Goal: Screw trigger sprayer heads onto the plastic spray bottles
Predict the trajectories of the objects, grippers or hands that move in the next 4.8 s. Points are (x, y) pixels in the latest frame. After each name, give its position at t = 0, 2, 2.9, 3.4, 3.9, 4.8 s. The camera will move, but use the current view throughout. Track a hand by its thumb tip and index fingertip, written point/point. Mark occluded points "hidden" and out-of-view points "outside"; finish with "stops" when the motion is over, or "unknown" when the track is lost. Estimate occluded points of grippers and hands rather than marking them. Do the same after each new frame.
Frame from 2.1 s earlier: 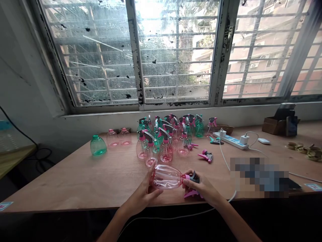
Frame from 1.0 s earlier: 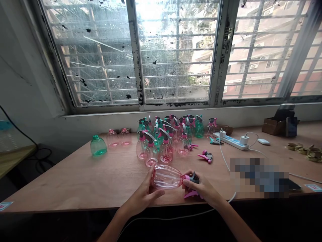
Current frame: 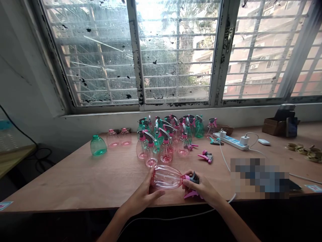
right hand: (183, 181)/(184, 180) (182, 180)/(184, 180) (184, 178)/(185, 184) (185, 176)/(185, 188) (187, 174)/(185, 191) (184, 178)/(186, 186)

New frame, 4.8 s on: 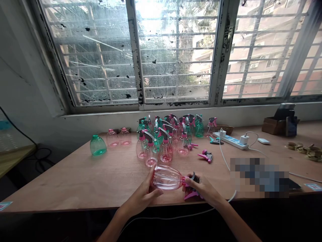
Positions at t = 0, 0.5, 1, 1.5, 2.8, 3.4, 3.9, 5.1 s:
right hand: (184, 177)/(185, 186) (183, 181)/(183, 180) (182, 183)/(182, 179) (182, 183)/(185, 181) stops

